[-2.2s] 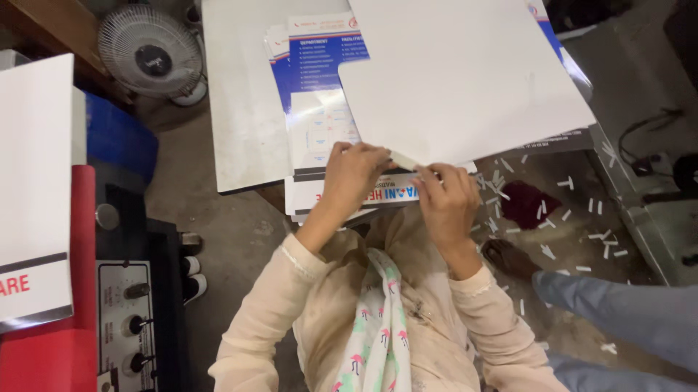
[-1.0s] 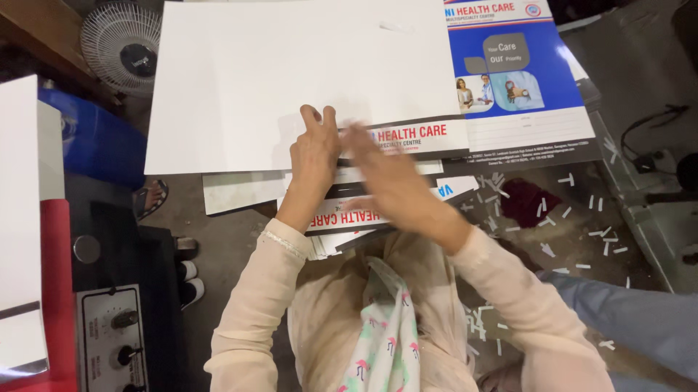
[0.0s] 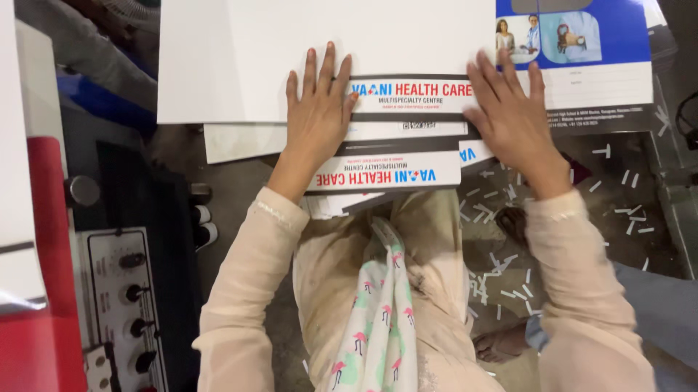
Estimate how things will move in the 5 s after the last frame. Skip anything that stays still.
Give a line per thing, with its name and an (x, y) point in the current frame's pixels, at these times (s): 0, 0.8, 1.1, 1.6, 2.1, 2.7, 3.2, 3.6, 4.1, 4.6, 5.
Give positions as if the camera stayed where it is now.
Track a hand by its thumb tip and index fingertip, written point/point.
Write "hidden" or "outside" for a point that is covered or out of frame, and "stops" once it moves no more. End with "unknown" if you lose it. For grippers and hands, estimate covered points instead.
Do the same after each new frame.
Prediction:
white and blue printed card folder: (322, 38) (366, 65) outside outside outside outside hidden hidden hidden hidden hidden
white and blue printed card folder: (551, 41) (551, 41) (551, 41) (551, 41) (551, 41) (445, 34) (338, 17) (316, 27) (310, 29) (307, 40) (357, 18)
left hand: (356, 96)/(348, 57) (351, 129)/(355, 115) (205, 65)/(189, 24) outside unknown
right hand: (462, 110)/(475, 59) (461, 185)/(464, 162) (554, 193)/(556, 173) (481, 148)/(488, 122) (397, 197)/(388, 149) (436, 133)/(423, 125) (505, 106)/(519, 67) (440, 127)/(435, 112) (409, 90)/(404, 50) (479, 99)/(506, 57) (479, 162)/(473, 142)

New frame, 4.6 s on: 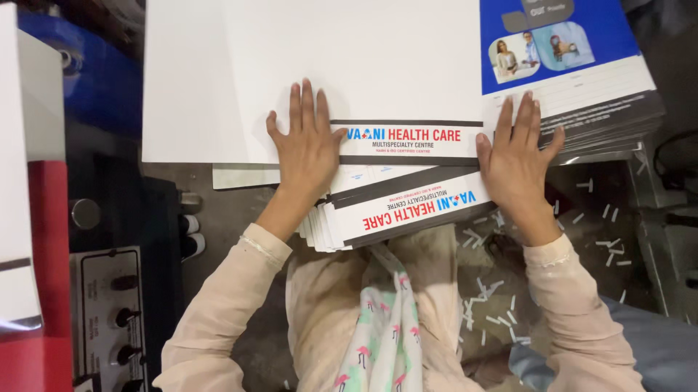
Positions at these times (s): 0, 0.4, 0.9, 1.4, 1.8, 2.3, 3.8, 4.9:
white and blue printed card folder: (316, 65) (379, 79) (385, 153) (368, 108) (353, 101) (336, 119) (303, 122) (312, 109)
left hand: (342, 132)/(318, 91) (329, 123)/(341, 115) (283, 58)/(278, 19) (347, 169)/(341, 162) (350, 158)/(322, 118) (353, 166)/(350, 147) (347, 156)/(347, 143) (349, 152)/(347, 138)
right hand: (482, 138)/(509, 100) (481, 201)/(477, 182) (363, 242)/(343, 230) (356, 168)/(354, 158) (355, 164)/(358, 144) (365, 148)/(368, 143) (337, 153)/(337, 143) (341, 142)/(338, 136)

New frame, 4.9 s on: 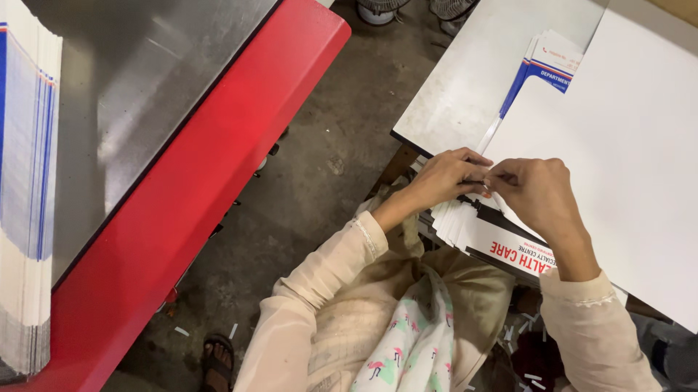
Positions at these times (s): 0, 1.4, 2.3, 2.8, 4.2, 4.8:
white and blue printed card folder: (622, 147) (637, 150) (662, 163) (616, 157) (486, 91) (484, 94)
left hand: (483, 192)/(490, 180) (480, 191)/(492, 177) (501, 196)/(498, 181) (515, 219)/(531, 217) (505, 184)/(494, 144) (499, 191)/(499, 149)
right hand: (494, 181)/(493, 174) (501, 193)/(509, 188) (573, 263)/(593, 245) (576, 302)/(570, 295) (627, 239)/(631, 238) (617, 236)/(621, 236)

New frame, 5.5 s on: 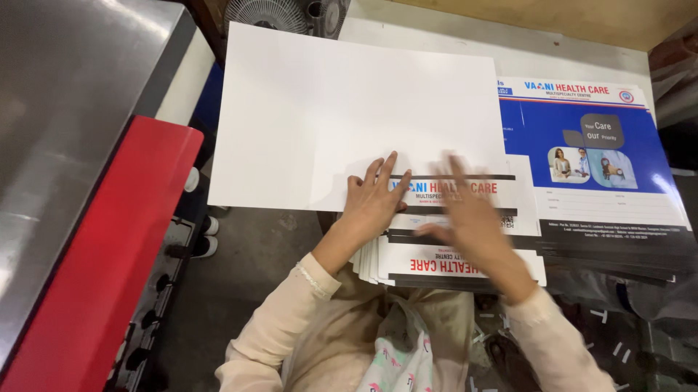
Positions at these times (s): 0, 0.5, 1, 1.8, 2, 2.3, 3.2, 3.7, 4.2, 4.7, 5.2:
white and blue printed card folder: (360, 120) (364, 126) (360, 116) (386, 64) outside outside outside outside stops
white and blue printed card folder: (540, 161) (540, 161) (540, 161) (540, 161) (540, 161) (540, 161) (540, 161) (466, 158) (379, 90) (324, 109) (335, 96)
left hand: (403, 205)/(408, 178) (439, 212)/(443, 171) (484, 214)/(482, 176) (392, 202)/(371, 165) (373, 234)/(357, 208) (349, 250)/(333, 222) (370, 253)/(354, 228) (482, 276)/(440, 197) (449, 159)/(474, 127) (376, 167)/(358, 150) (364, 158)/(351, 127)
right hand: (430, 224)/(442, 164) (480, 161)/(466, 127) (480, 173)/(504, 114) (457, 141)/(455, 112) (371, 86)/(349, 58) (92, 170)/(57, 145) (402, 277)/(407, 224) (493, 186)/(486, 157) unknown

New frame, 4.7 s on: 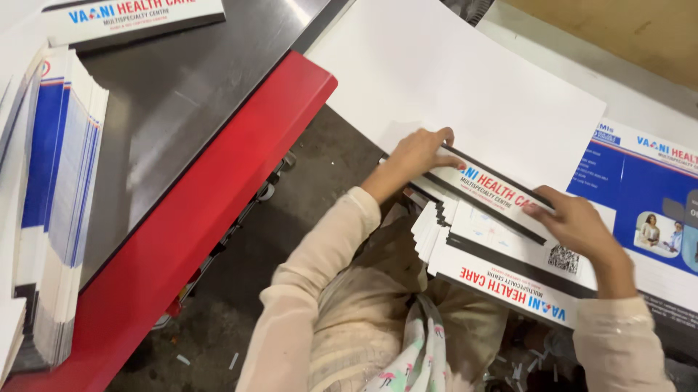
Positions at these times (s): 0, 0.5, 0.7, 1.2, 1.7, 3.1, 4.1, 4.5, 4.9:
white and blue printed card folder: (447, 98) (460, 90) (476, 115) (579, 171) (554, 140) (538, 173) (520, 174) (521, 171) (520, 167)
left hand: (462, 172)/(448, 151) (450, 160)/(449, 127) (437, 156)/(429, 125) (509, 108)/(524, 81) (438, 188)/(443, 171) (439, 261)/(442, 228) (448, 254)/(454, 246) (450, 257)/(447, 252) (447, 259)/(444, 252)
right hand: (524, 211)/(532, 199) (513, 200)/(536, 171) (537, 213)/(581, 201) (557, 283)/(562, 279) (432, 208)/(435, 204) (451, 262)/(456, 242) (462, 249)/(464, 241) (458, 253)/(460, 244) (457, 253)/(455, 244)

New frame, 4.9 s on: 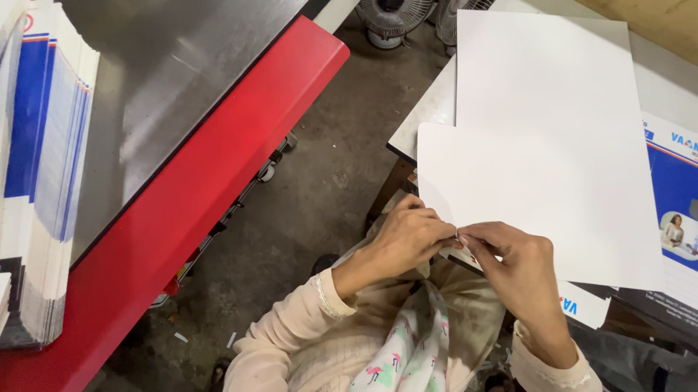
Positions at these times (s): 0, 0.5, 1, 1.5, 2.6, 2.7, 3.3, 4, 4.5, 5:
white and blue printed card folder: (549, 147) (544, 147) (543, 147) (548, 148) (481, 94) (469, 103) (509, 113) outside outside hidden
left hand: (454, 245)/(452, 238) (451, 244)/(453, 237) (457, 248)/(456, 237) (487, 271)/(485, 265) (474, 169)/(465, 139) (467, 166)/(462, 138) (477, 155)/(467, 118) (411, 227)/(398, 197) (392, 224)/(379, 186) (456, 229)/(457, 189)
right hand: (466, 239)/(464, 230) (467, 240)/(466, 228) (511, 269)/(520, 257) (513, 289)/(521, 287) (487, 213)/(516, 160) (510, 201)/(541, 158) (517, 242)/(538, 232) (61, 163)/(68, 158) (208, 245)/(196, 141) (474, 299)/(496, 255)

